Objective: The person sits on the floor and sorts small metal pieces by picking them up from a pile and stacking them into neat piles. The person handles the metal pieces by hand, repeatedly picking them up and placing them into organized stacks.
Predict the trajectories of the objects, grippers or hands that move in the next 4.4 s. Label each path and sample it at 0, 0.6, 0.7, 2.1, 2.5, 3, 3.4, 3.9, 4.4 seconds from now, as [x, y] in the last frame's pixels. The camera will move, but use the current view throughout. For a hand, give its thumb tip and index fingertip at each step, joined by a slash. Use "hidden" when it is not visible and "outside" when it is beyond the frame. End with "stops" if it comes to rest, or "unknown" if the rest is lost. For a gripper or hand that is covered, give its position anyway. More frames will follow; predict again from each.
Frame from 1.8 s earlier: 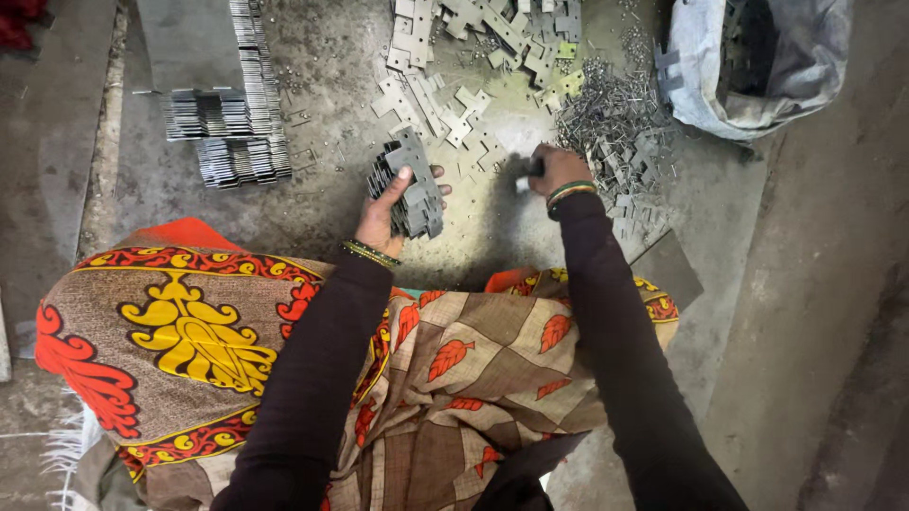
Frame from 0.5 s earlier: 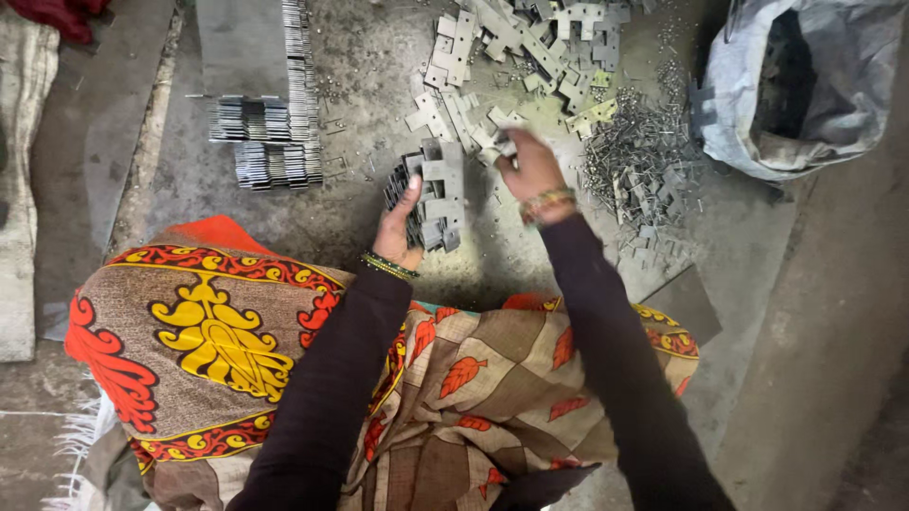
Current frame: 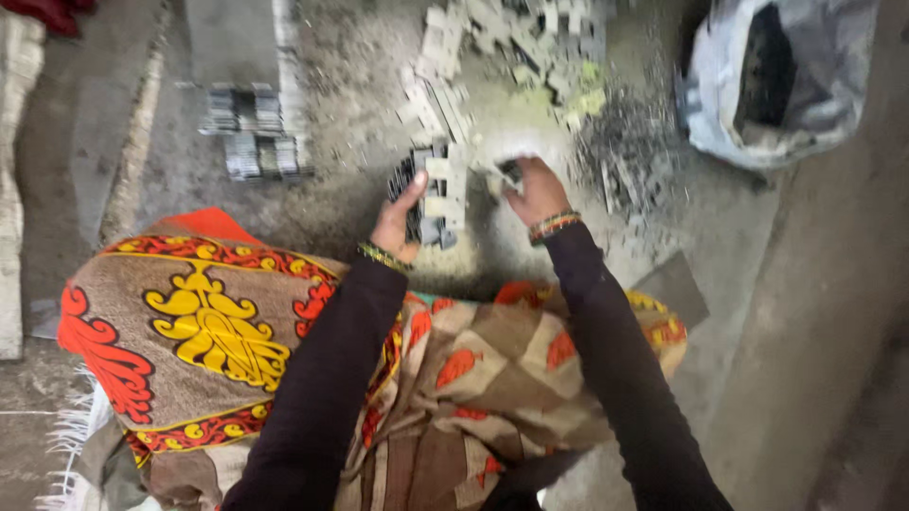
stack of notched metal plates: [430, 193] [409, 188] [408, 187] [413, 182] [407, 179] [416, 180] [415, 184] [431, 193] [435, 199]
left hand: [419, 182]/[435, 173] [372, 172]/[418, 153] [370, 174]/[413, 149] [396, 168]/[422, 150] [389, 161]/[416, 144] [380, 167]/[414, 151] [367, 167]/[416, 149] [396, 170]/[441, 164] [401, 171]/[455, 177]
right hand: [506, 191]/[512, 165] [497, 200]/[511, 151] [499, 201]/[513, 168] [507, 133]/[516, 115] [491, 145]/[508, 115] [487, 162]/[496, 114] [518, 131]/[525, 122] [489, 166]/[504, 162] [503, 144]/[505, 124]

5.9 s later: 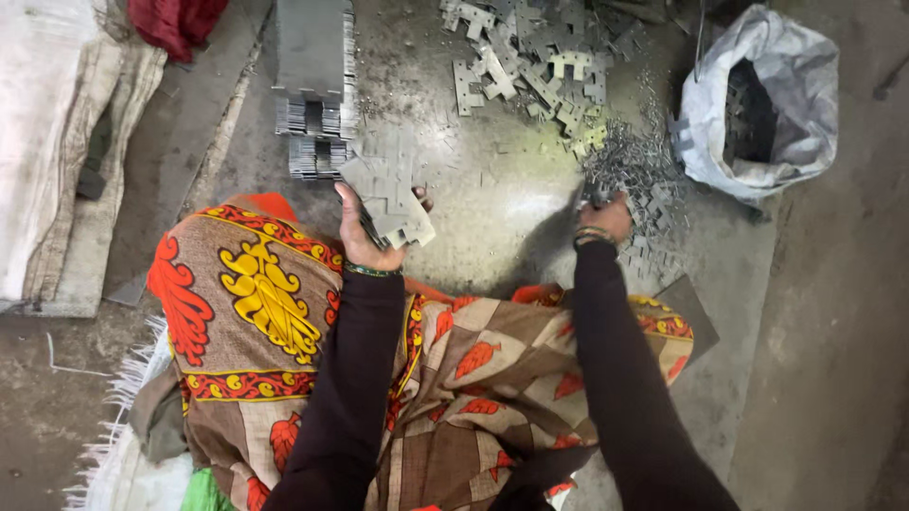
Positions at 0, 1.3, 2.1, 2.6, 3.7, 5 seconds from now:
stack of notched metal plates: [388, 196] [426, 196] [461, 205] [456, 198] outside outside
left hand: [333, 190]/[383, 165] [390, 188]/[424, 173] [450, 236]/[433, 175] [448, 234]/[429, 177] [340, 36]/outside [439, 182]/[430, 166]
right hand: [567, 194]/[576, 193] [430, 228]/[454, 179] [452, 237]/[487, 186] [459, 230]/[477, 178] [336, 19]/outside [465, 148]/[471, 98]

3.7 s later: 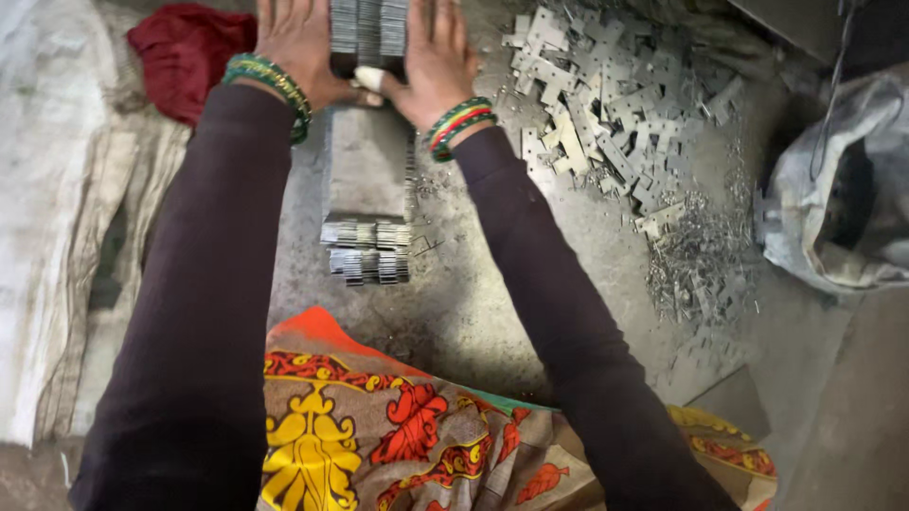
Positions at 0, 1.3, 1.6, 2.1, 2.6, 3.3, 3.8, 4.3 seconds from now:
stack of notched metal plates: [368, 31] [382, 45] hidden hidden hidden hidden hidden hidden
stack of notched metal plates: hidden hidden hidden [470, 304] [450, 297] [449, 289] [454, 300] [472, 307]
left hand: [377, 102]/outside [489, 292]/[480, 271] [462, 303]/[457, 284] [449, 268]/[479, 266] [431, 257]/[462, 264] [423, 260]/[451, 261] [442, 266]/[469, 266] [471, 272]/[490, 281]
right hand: [372, 77]/outside [518, 229]/[531, 169] [539, 239]/[536, 206] [519, 265]/[533, 232] [525, 275]/[516, 246] [504, 261]/[493, 245] [638, 258]/[626, 239] [608, 239]/[640, 244]

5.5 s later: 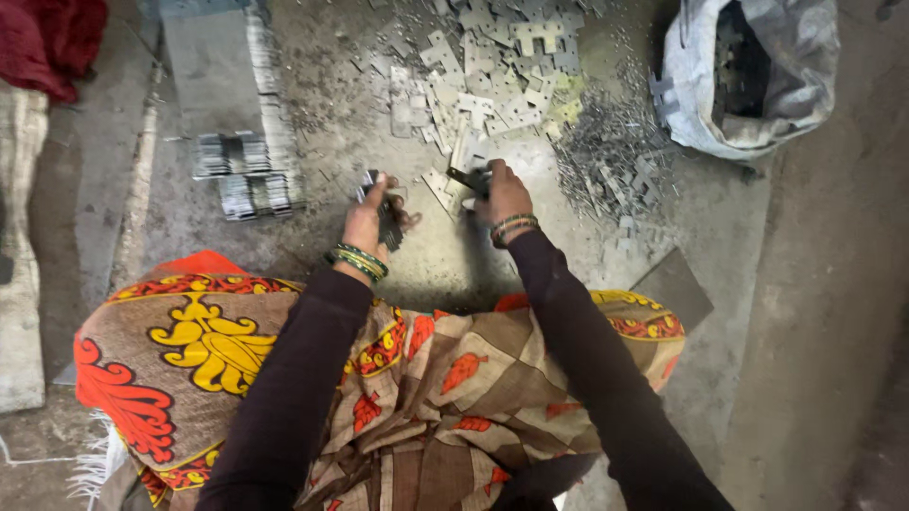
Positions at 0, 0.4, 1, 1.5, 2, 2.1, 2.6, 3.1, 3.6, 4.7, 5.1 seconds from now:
stack of notched metal plates: [384, 210] [381, 215] [374, 219] [378, 218] [393, 222] [391, 221] [384, 221] [385, 218] [390, 214] [394, 221] [416, 218]
left hand: [381, 178]/[394, 184] [376, 179]/[390, 187] [363, 183]/[381, 189] [367, 181]/[384, 188] [392, 185]/[403, 198] [386, 184]/[400, 195] [368, 178]/[398, 194] [377, 182]/[396, 193] [377, 177]/[395, 186] [384, 176]/[409, 197] [412, 197]/[436, 202]
right hand: [478, 199]/[492, 163] [607, 131]/[602, 138] [553, 179]/[551, 160] [470, 171]/[488, 171] [471, 165]/[438, 140] [485, 153]/[456, 139] [660, 127]/[714, 122] [444, 206]/[455, 204] [468, 134]/[480, 94] [495, 185]/[496, 171] [499, 188]/[519, 161]

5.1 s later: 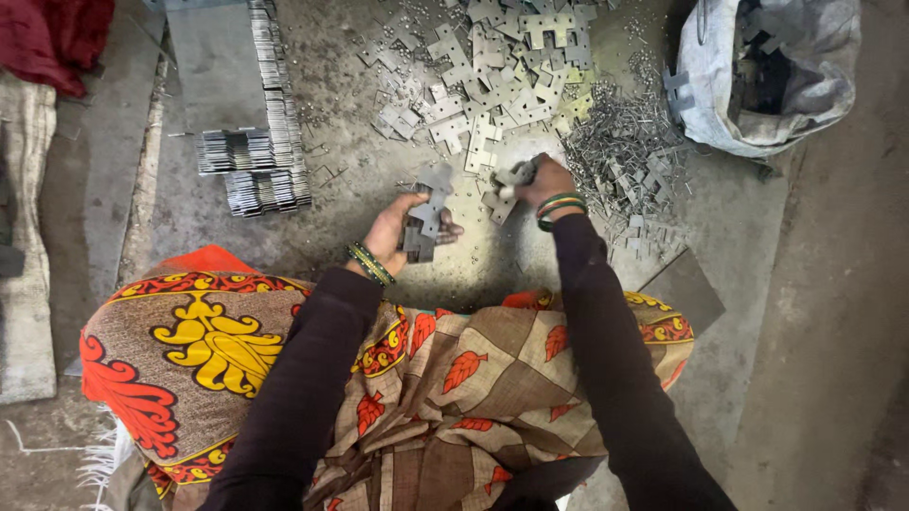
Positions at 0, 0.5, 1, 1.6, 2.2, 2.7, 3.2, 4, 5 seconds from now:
stack of notched metal plates: [426, 216] [431, 203] [418, 198] [415, 209] [416, 207] [408, 207] [411, 205] [412, 212] [416, 203]
left hand: [423, 195]/[447, 200] [411, 172]/[437, 183] [426, 198]/[438, 183] [392, 174]/[431, 183] [399, 173]/[432, 179] [394, 166]/[424, 180] [390, 168]/[424, 178] [407, 177]/[424, 181] [412, 174]/[431, 175]
right hand: [511, 186]/[532, 159] [528, 102]/[504, 54] [527, 134]/[535, 101] [524, 185]/[527, 155] [485, 185]/[479, 162] [507, 182]/[504, 168] [492, 154]/[487, 124] [492, 191]/[503, 183] [439, 110]/[420, 80]

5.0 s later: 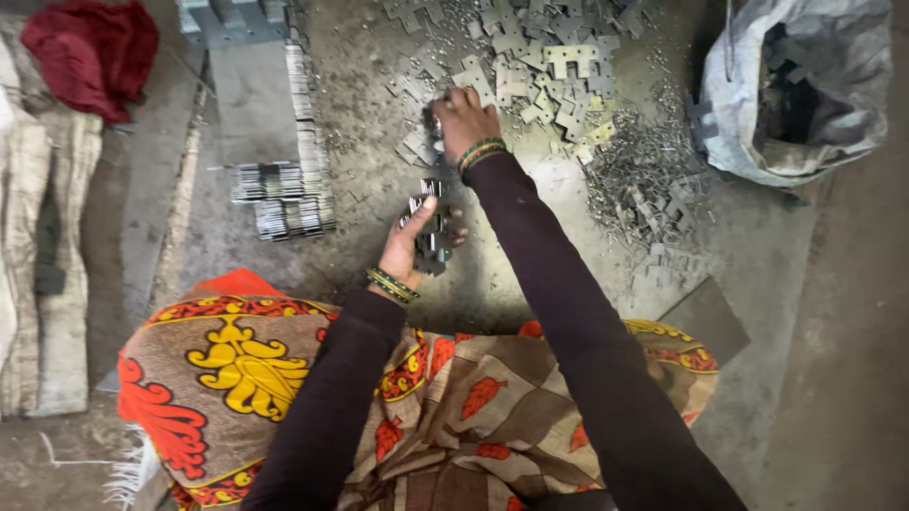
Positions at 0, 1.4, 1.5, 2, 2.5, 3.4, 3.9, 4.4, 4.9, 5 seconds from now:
stack of notched metal plates: [429, 227] [385, 217] [383, 215] [388, 216] [393, 219] [415, 216] [429, 220] [402, 211] [416, 210] [417, 216]
left hand: [426, 200]/[444, 199] [379, 188]/[382, 185] [377, 190]/[380, 188] [386, 188]/[387, 186] [393, 191]/[395, 191] [411, 190]/[427, 186] [424, 200]/[440, 196] [400, 195]/[395, 188] [423, 202]/[412, 188] [425, 203]/[415, 189]
right hand: [451, 135]/[434, 106] [434, 138]/[427, 129] [427, 145]/[413, 135] [510, 193]/[507, 172] [493, 230]/[500, 198] [506, 144]/[502, 113] [490, 212]/[515, 214] [466, 138]/[469, 119] [462, 219]/[462, 202] [462, 236]/[466, 226]

